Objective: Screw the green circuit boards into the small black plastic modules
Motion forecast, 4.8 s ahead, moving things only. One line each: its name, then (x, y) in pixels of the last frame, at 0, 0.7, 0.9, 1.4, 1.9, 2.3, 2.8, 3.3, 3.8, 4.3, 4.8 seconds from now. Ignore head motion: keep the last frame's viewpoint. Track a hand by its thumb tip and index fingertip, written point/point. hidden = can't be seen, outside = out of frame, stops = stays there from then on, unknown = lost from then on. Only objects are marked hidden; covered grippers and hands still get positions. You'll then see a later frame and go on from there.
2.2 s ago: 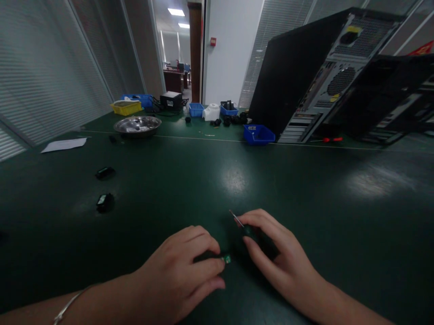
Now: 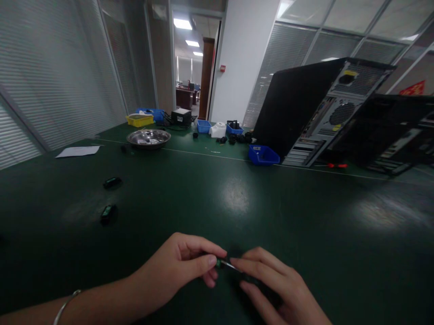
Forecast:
small black module with green circuit board: (217, 264) (217, 266) (218, 254) (217, 262) (214, 276) (213, 280) (211, 261) (212, 266) (216, 267) (219, 264) (222, 263)
small screwdriver with dark green handle: (250, 278) (247, 283) (247, 274) (247, 281) (247, 287) (255, 269) (251, 272) (254, 278) stops
left hand: (221, 262)/(227, 258) (221, 261)/(226, 261) (218, 255)/(224, 250) (220, 267)/(218, 262) (212, 290)/(226, 269) (213, 286)/(229, 279) (213, 274)/(221, 260) (210, 271)/(223, 264) (212, 269)/(225, 266) (215, 266)/(226, 264) (217, 266)/(227, 261)
right hand: (245, 284)/(224, 266) (243, 287)/(219, 264) (247, 282)/(225, 258) (245, 295)/(234, 267) (244, 300)/(228, 273) (251, 276)/(240, 263) (250, 277)/(244, 278) (250, 282)/(243, 284) (249, 283)/(242, 285) (246, 278)/(241, 279) (249, 282)/(241, 280)

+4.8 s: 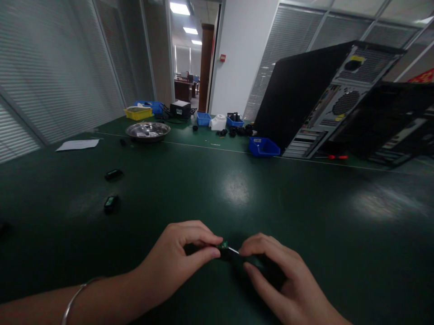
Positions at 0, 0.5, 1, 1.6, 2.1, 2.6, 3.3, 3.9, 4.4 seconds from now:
small black module with green circuit board: (223, 248) (221, 267) (223, 270) (228, 272) (233, 274) hidden hidden (216, 260) (216, 247)
small screwdriver with dark green handle: (252, 262) (259, 248) (254, 251) (250, 275) (253, 272) (258, 261) (259, 256) (258, 253) (254, 257)
left hand: (218, 251)/(227, 246) (213, 268)/(226, 268) (213, 261)/(226, 269) (226, 282)/(232, 278) (231, 283)/(236, 279) (235, 285)/(234, 282) (218, 277)/(229, 288) (216, 265)/(226, 256) (209, 243)/(214, 243)
right hand: (249, 265)/(241, 263) (252, 251)/(247, 247) (250, 257)/(240, 246) (244, 277)/(234, 280) (247, 274)/(236, 278) (248, 264)/(239, 265) (247, 259)/(239, 259) (250, 257)/(239, 250) (248, 258)/(238, 257)

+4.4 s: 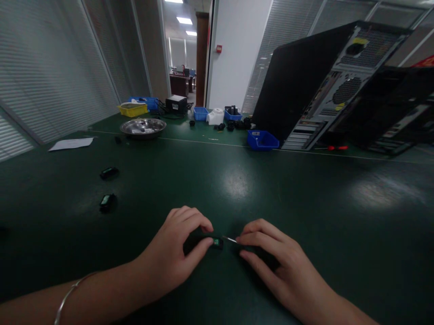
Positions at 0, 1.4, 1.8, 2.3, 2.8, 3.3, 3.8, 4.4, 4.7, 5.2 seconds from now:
small black module with green circuit board: (214, 242) (209, 243) (209, 247) (220, 248) (223, 254) (215, 255) (211, 249) (210, 250) (215, 251) (220, 247)
small screwdriver with dark green handle: (252, 250) (250, 256) (249, 257) (249, 257) (249, 258) (253, 250) (252, 249) (252, 261) stops
left hand: (207, 239)/(212, 238) (211, 249)/(217, 243) (213, 254)/(223, 248) (216, 252)/(221, 254) (218, 260)/(222, 254) (207, 252)/(228, 252) (205, 257)/(224, 253) (211, 255)/(218, 252) (213, 254)/(223, 248) (213, 249)/(221, 250)
right hand: (246, 251)/(236, 251) (243, 256)/(236, 258) (239, 260)/(232, 258) (241, 260)/(223, 247) (244, 260)/(225, 245) (245, 255)/(228, 239) (244, 252)/(229, 239) (246, 263)/(228, 257) (244, 259)/(226, 256) (245, 258)/(226, 246)

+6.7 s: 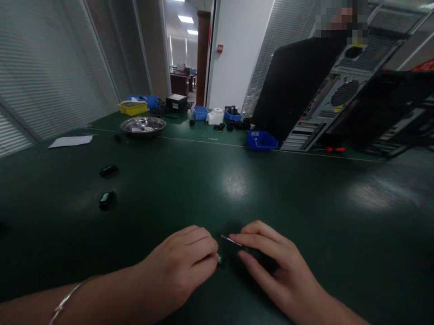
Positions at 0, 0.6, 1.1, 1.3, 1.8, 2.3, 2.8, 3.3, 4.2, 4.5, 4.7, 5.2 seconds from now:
small black module with green circuit board: (220, 261) (223, 262) (190, 233) (154, 209) (142, 197) (142, 197) (167, 225) (201, 265) (201, 265) (206, 262) (213, 265) (216, 268)
small screwdriver with dark green handle: (250, 251) (252, 246) (255, 242) (254, 240) (261, 235) (282, 262) (287, 271) (252, 273) (244, 274) (244, 271) (244, 271) (247, 277)
left hand: (215, 262)/(215, 275) (208, 260)/(214, 273) (179, 231)/(199, 231) (149, 203)/(161, 215) (175, 295)/(177, 289) (205, 310)/(187, 299) (170, 213)/(178, 207) (204, 271)/(213, 263) (205, 271)/(218, 263) (206, 268)/(218, 259) (206, 269)/(214, 265) (212, 271)/(217, 270)
right hand: (244, 252)/(227, 240) (245, 248)/(229, 237) (247, 241)/(233, 230) (246, 241)/(232, 232) (250, 236)/(244, 233) (260, 243)/(277, 273) (258, 251)/(283, 282) (235, 279)/(229, 260) (238, 275)/(220, 268) (238, 272)/(221, 268) (237, 271)/(218, 264) (240, 273)/(218, 262)

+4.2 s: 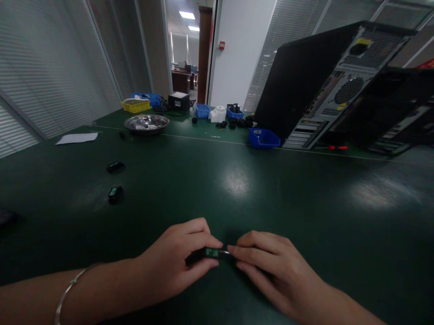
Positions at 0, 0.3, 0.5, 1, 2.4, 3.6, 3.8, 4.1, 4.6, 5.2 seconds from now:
small black module with green circuit board: (209, 254) (214, 252) (221, 253) (225, 256) (225, 255) (225, 252) (225, 256) (225, 257) (224, 253) (209, 253)
small screwdriver with dark green handle: (250, 264) (250, 261) (250, 260) (253, 266) (250, 266) (254, 271) (255, 272) (257, 272) (256, 266) (257, 253)
left hand: (212, 261)/(224, 254) (213, 258)/(225, 250) (213, 258)/(221, 255) (220, 260)/(224, 259) (221, 261)/(222, 254) (215, 259)/(224, 258) (218, 260)/(223, 260) (221, 262)/(227, 262) (217, 259)/(224, 257) (196, 247)/(228, 247)
right hand: (244, 264)/(227, 257) (243, 262)/(227, 258) (242, 260)/(225, 254) (246, 263)/(225, 252) (246, 265)/(225, 250) (245, 267)/(225, 265) (243, 269)/(227, 271) (243, 269)/(232, 275) (244, 261)/(235, 270) (246, 252)/(236, 256)

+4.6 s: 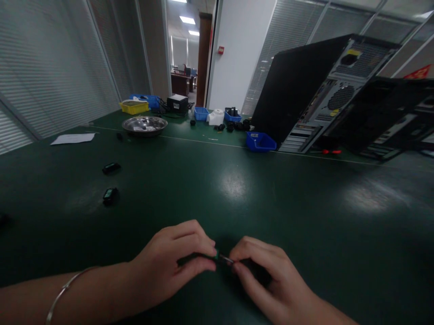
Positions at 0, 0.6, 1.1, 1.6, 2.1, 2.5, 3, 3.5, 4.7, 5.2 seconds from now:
small black module with green circuit board: (217, 255) (202, 255) (205, 256) (206, 248) (212, 252) (212, 247) (213, 248) (214, 249) (207, 246) (215, 254)
small screwdriver with dark green handle: (249, 269) (251, 256) (241, 263) (244, 261) (245, 265) (245, 261) (246, 263) (250, 262) (252, 243) (244, 247)
left hand: (211, 262)/(218, 260) (191, 250)/(222, 249) (202, 266)/(215, 254) (205, 254)/(208, 250) (208, 257)/(209, 256) (210, 256)/(213, 252) (214, 253)/(215, 253) (211, 256)/(215, 252) (202, 251)/(209, 249) (207, 252)/(218, 259)
right hand: (238, 264)/(228, 273) (240, 255)/(230, 259) (235, 263)/(216, 254) (237, 260)/(217, 250) (237, 264)/(218, 258) (238, 262)/(220, 254) (240, 260)/(222, 251) (241, 259)/(225, 259) (246, 245)/(233, 242) (238, 248)/(225, 244)

